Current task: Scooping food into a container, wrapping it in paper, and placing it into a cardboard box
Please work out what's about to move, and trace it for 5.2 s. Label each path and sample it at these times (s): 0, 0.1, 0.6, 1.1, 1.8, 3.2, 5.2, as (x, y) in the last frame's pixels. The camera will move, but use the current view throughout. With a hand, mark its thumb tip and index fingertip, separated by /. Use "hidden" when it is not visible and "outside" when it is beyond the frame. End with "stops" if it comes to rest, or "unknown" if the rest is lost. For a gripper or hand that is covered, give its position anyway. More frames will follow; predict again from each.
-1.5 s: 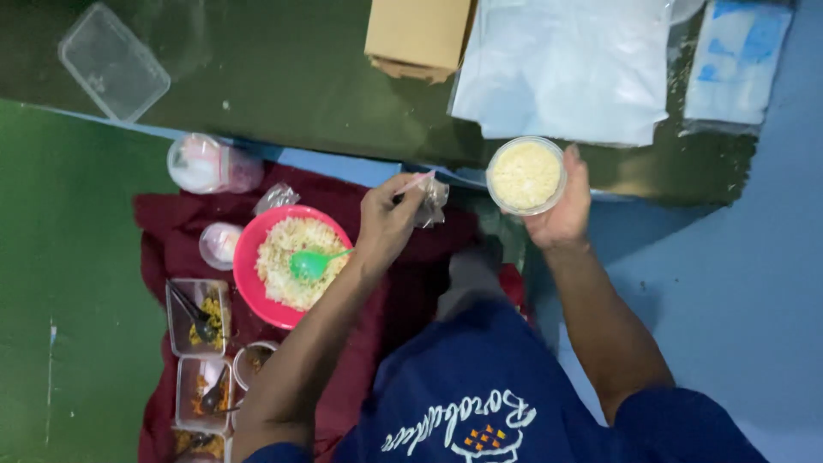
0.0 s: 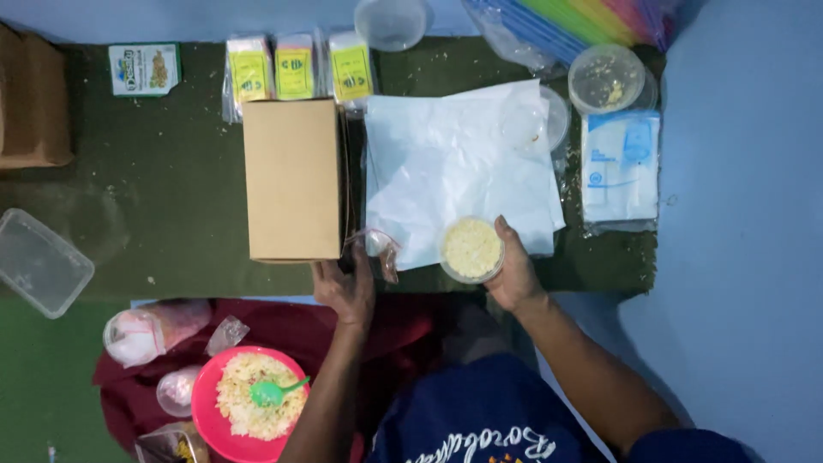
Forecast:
small clear zip bag of food: (378, 251) (378, 250) (378, 249) (362, 260) stops
left hand: (357, 240)/(334, 240) (353, 242)/(335, 241) (353, 242)/(334, 247) (362, 333)/(332, 324) (381, 319)/(350, 305) (379, 310)/(362, 300) (378, 441)/(379, 438)
right hand: (501, 216)/(470, 219) (497, 217)/(471, 218) (497, 213)/(465, 224) (502, 213)/(466, 221) (501, 216)/(462, 224) (497, 213)/(453, 222) (484, 207)/(447, 224)

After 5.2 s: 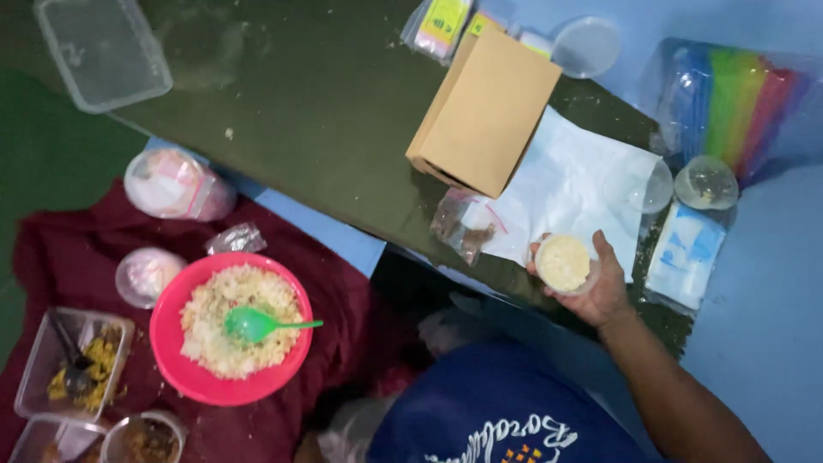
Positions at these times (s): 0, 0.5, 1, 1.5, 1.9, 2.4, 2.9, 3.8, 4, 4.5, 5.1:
small clear plastic cup: (566, 264) (565, 270) (557, 274) (557, 264) (562, 265) (561, 271) (566, 275) (590, 272) (595, 273) (592, 271) (584, 271)
round molded rice portion: (563, 262) (562, 268) (556, 271) (555, 263) (560, 264) (560, 271) (567, 274) (590, 271) (595, 272) (593, 270) (584, 271)
left hand: (320, 440)/(311, 440) (388, 374)/(382, 379) (373, 362)/(354, 371) (421, 346)/(404, 340) (435, 330)/(422, 319) (468, 301)/(461, 281) (513, 281)/(519, 254) (506, 280)/(514, 239) (508, 277)/(518, 236) (601, 230)/(625, 200) (586, 215)/(609, 198)
right hand: (598, 236)/(544, 239) (596, 235)/(540, 241) (583, 236)/(530, 247) (585, 226)/(528, 235) (589, 225)/(531, 233) (595, 235)/(537, 238) (609, 249)/(558, 233) (643, 256)/(585, 234) (644, 264)/(600, 242) (639, 260)/(601, 245) (631, 256)/(592, 245)

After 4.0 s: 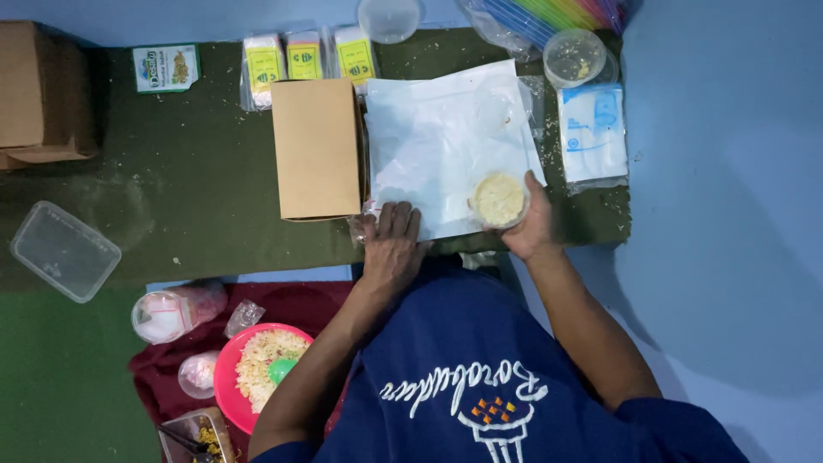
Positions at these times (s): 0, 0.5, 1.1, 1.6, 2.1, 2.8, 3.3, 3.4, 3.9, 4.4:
round molded rice portion: (499, 199) (495, 200) (491, 204) (489, 205) (484, 207) (494, 198) (502, 191) stops
round clear plastic lid: (503, 107) (503, 107) (503, 107) (546, 109) (603, 117) (603, 106) stops
left hand: (430, 245)/(416, 211) (461, 179)/(458, 149) (473, 151)/(482, 127) (519, 133)/(520, 129) (549, 134)/(562, 125) (530, 168)/(536, 145) (445, 213)/(438, 186) (444, 216)/(436, 188) (438, 212)/(422, 183) (433, 202)/(425, 176)
right hand: (529, 173)/(495, 170) (523, 173)/(496, 173) (520, 170)/(489, 176) (517, 176)/(488, 182) (513, 172)/(475, 178) (519, 172)/(486, 173) (539, 169)/(498, 173) (544, 166)/(502, 170) (539, 169)/(500, 174) (544, 177)/(508, 177)

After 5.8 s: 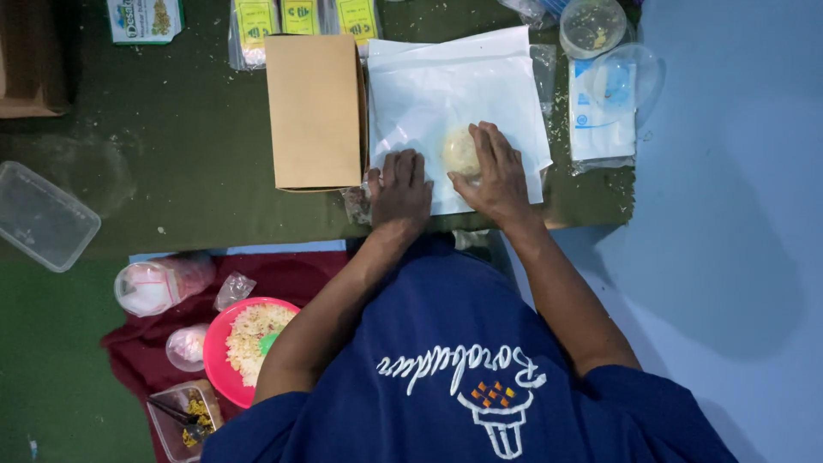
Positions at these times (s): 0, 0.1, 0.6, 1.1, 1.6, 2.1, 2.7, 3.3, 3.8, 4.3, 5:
right hand: (452, 173)/(469, 128) (451, 171)/(470, 125) (454, 176)/(481, 126) (462, 187)/(492, 135) (527, 177)/(556, 154) (530, 180)/(542, 172) (535, 183)/(541, 178) (539, 185)/(548, 184) (461, 177)/(479, 127) (451, 168)/(484, 122) (452, 174)/(480, 121)

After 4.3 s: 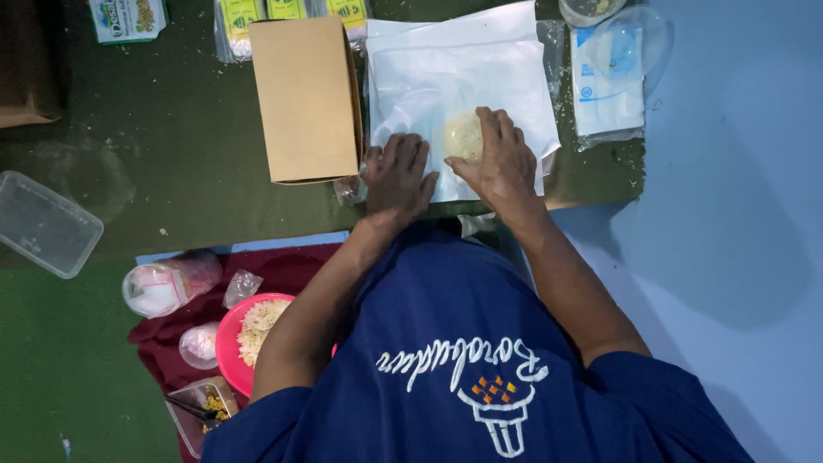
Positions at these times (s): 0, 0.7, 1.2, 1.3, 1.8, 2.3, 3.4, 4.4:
small clear plastic cup: (468, 136) (469, 138) (471, 133) (471, 136) (469, 133) (509, 128) (625, 108) (620, 111)
right hand: (450, 154)/(482, 104) (451, 160)/(477, 102) (450, 156)/(476, 103) (449, 157)/(474, 104) (451, 155)/(477, 102) (553, 125)/(513, 105) (628, 121)/(642, 127) (591, 134)/(592, 131)

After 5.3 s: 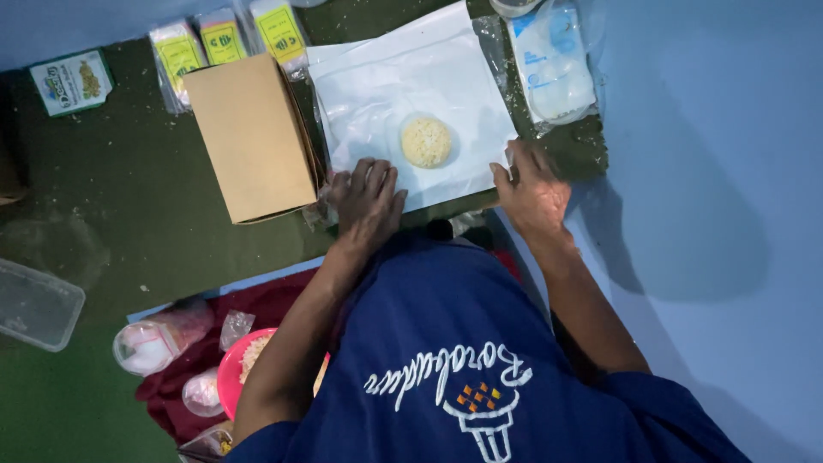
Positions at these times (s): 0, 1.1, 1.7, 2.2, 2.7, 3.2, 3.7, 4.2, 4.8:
left hand: (405, 189)/(396, 169) (424, 215)/(414, 186) (417, 199)/(418, 198) (404, 190)/(405, 189) (400, 165)/(397, 172) (390, 151)/(385, 162) (408, 159)/(393, 142) (465, 191)/(460, 163) (460, 187)/(448, 151)
right hand: (491, 165)/(506, 152) (503, 146)/(507, 126) (472, 187)/(488, 144) (461, 167)/(464, 161) (461, 146)/(456, 136) (460, 141)/(455, 130) (461, 143)/(460, 135) (461, 141)/(458, 134) (487, 138)/(486, 131)

